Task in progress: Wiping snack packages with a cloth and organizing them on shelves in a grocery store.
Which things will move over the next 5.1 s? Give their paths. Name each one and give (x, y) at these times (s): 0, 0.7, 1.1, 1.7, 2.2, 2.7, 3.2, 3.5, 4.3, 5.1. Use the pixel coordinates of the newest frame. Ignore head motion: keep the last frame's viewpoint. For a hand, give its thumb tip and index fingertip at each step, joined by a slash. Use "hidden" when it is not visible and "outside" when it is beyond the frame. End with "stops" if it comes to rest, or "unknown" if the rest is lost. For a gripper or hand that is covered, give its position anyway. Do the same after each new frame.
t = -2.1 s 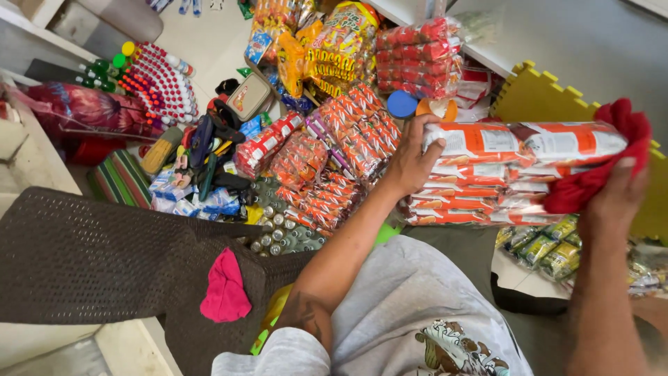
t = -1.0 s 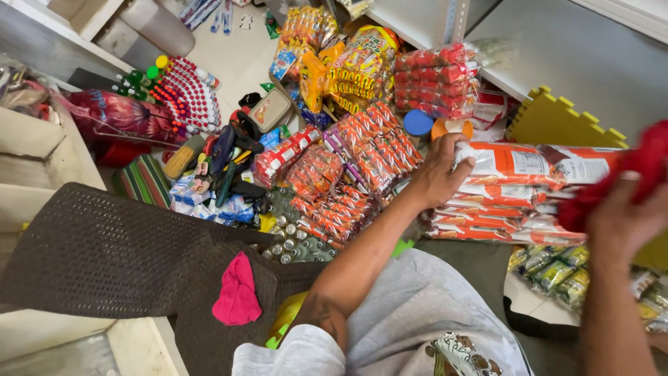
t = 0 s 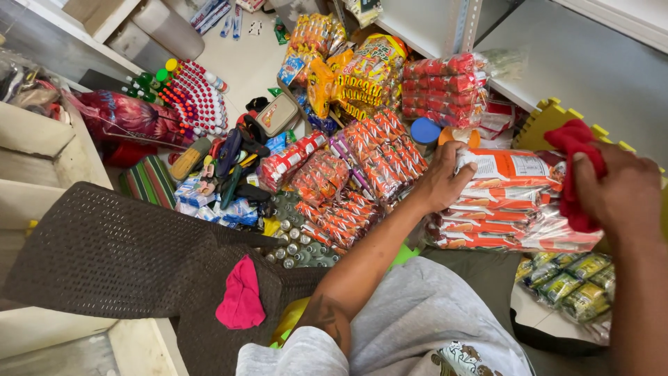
red cloth: (576, 167) (597, 184) (514, 173) (580, 192) (601, 202) (573, 223) (642, 240) (632, 235) (636, 244) (627, 266)
orange and white snack multipack: (527, 201) (532, 207) (547, 210) (532, 209) (529, 216) (536, 222) (538, 215) (538, 215) (537, 213) (541, 217)
left hand: (474, 167)/(462, 147) (479, 174)/(473, 150) (482, 177)/(477, 152) (477, 175)/(472, 151) (475, 172)/(482, 147) (579, 168)/(579, 145) (578, 183)/(543, 172) (577, 185)/(545, 170) (588, 192)/(562, 166) (597, 195)/(572, 164)
right hand: (577, 156)/(589, 150) (598, 166)/(607, 159) (512, 166)/(517, 148) (574, 165)/(582, 166) (593, 177)/(607, 172) (565, 178)/(578, 177) (652, 203)/(650, 194) outside/(640, 197) outside/(660, 220) (654, 247)/(633, 232)

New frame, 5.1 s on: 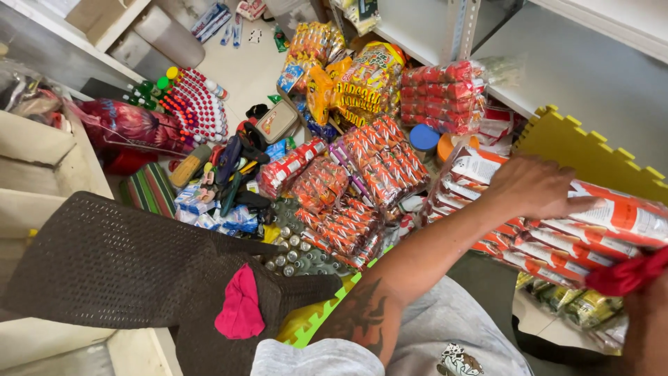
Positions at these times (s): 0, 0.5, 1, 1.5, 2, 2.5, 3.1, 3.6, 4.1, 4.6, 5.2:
red cloth: (628, 274) (585, 294) (604, 272) (625, 247) (642, 287) (634, 308) (559, 338) (511, 285) (600, 248) (617, 293) (579, 333)
orange and white snack multipack: (543, 225) (542, 219) (535, 227) (533, 234) (540, 246) (537, 243) (518, 239) (497, 232) (517, 271) (539, 286) (544, 297)
left hand: (599, 203)/(572, 172) (597, 199)/(573, 170) (608, 219)/(570, 194) (600, 229)/(571, 198) (617, 223)/(605, 226) (612, 202)/(584, 220) (586, 162)/(578, 134) (566, 169)/(542, 119) (592, 228)/(603, 170) (626, 268)/(660, 206) (651, 288)/outside
right hand: (655, 254)/(634, 239) (620, 260)/(609, 250) unknown

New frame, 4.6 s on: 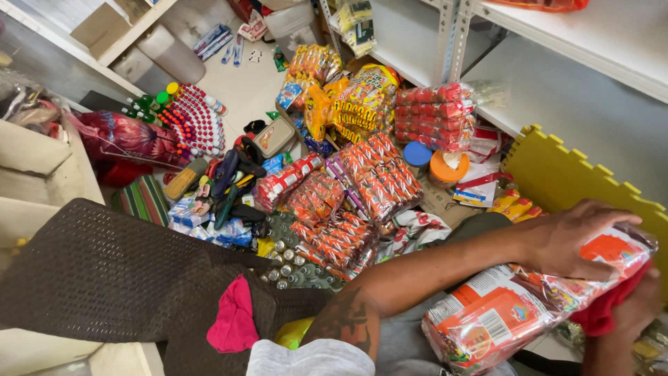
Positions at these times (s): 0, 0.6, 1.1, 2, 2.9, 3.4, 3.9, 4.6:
red cloth: (607, 305) (576, 349) (563, 345) (551, 311) (505, 308) (500, 298) (555, 315) (567, 305)
orange and white snack multipack: (532, 298) (537, 309) (538, 306) (508, 289) (455, 248) (463, 237) (509, 244) (507, 234)
left hand: (612, 278)/(639, 218) (637, 297)/outside (628, 294)/(652, 227) (571, 242)/(567, 191) (416, 217)/(425, 206) unknown
right hand: (620, 261)/(611, 253) (641, 303)/(628, 288) (637, 292)/(646, 279) (564, 295)/(562, 267) (500, 292)/(522, 280) (510, 297)/(507, 280) (519, 323)/(559, 291) (529, 317)/(574, 288)

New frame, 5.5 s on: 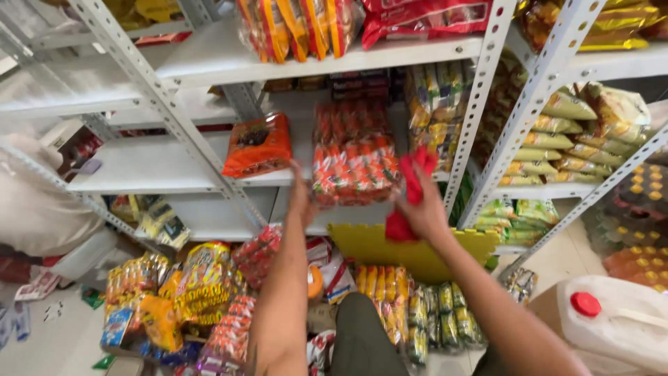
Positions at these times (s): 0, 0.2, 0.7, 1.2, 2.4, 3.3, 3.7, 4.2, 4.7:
red cloth: (410, 193) (400, 269) (435, 362) (419, 356) (426, 374) outside outside stops
orange and white snack multipack: (354, 154) (342, 149) (347, 157) (356, 137) (351, 151) stops
orange and white snack multipack: (230, 336) (230, 336) (230, 336) (230, 336) (230, 336) (230, 336) (230, 336) (230, 336) (249, 318)
left hand: (292, 163)/(295, 163) (300, 184)/(300, 177) (328, 184)/(313, 176) (334, 159)/(325, 154) (374, 256)/(350, 241) (413, 354)/(407, 337) (409, 342)/(406, 328) (313, 296)/(320, 296) (274, 350)/(280, 360)
right hand: (390, 206)/(410, 169) (394, 283)/(396, 247) (426, 366)/(423, 343) outside/(414, 370) outside/(414, 358) outside/(420, 361) outside/(420, 362) outside/(418, 367) outside/(417, 368)

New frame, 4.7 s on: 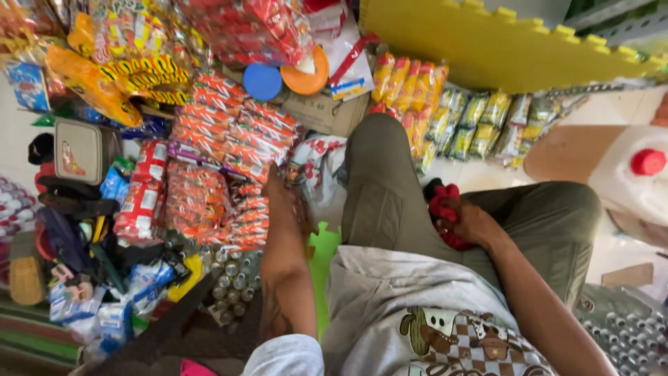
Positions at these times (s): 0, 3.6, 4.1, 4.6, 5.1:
red cloth: (449, 214) outside (600, 189) outside outside
orange and white snack multipack: (235, 127) hidden hidden hidden outside
right hand: (440, 223)/(438, 201) outside (596, 227)/(591, 196) (657, 162)/outside outside

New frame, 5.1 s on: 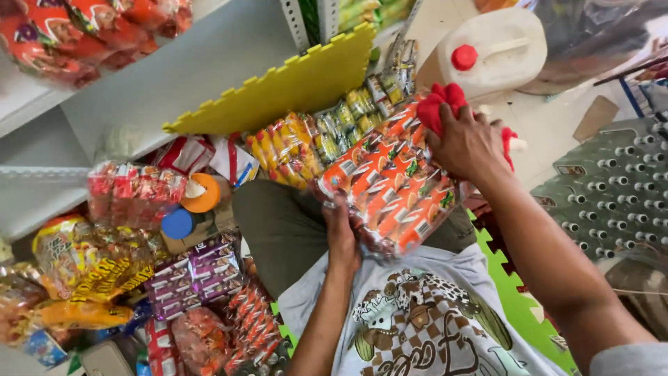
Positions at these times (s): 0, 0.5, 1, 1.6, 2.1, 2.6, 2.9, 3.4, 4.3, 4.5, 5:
red cloth: (444, 110) (397, 121) (410, 114) (343, 157) (390, 115) (321, 174) (347, 152) (372, 158) (377, 193) (373, 208) (450, 115)
orange and white snack multipack: (402, 183) (413, 184) (402, 194) (417, 185) (400, 196) (420, 184) (410, 187) (416, 185) (405, 169) (406, 166) (384, 171)
left hand: (341, 202)/(338, 189) (368, 215)/(327, 186) (363, 214)/(331, 188) (351, 202)/(332, 177) (356, 210)/(325, 185) (354, 208)/(332, 187) (351, 212)/(332, 191) (341, 200)/(332, 186) (341, 206)/(322, 189) (343, 209)/(329, 191) (343, 205)/(345, 193)
right hand: (426, 132)/(444, 104) (410, 178)/(396, 146) (412, 135)/(412, 113) (352, 188)/(344, 155) (396, 119)/(402, 115) (329, 190)/(322, 174) (352, 169)/(350, 149) (373, 193)/(371, 165) (391, 228)/(382, 195) (383, 243)/(376, 208) (440, 154)/(445, 132)

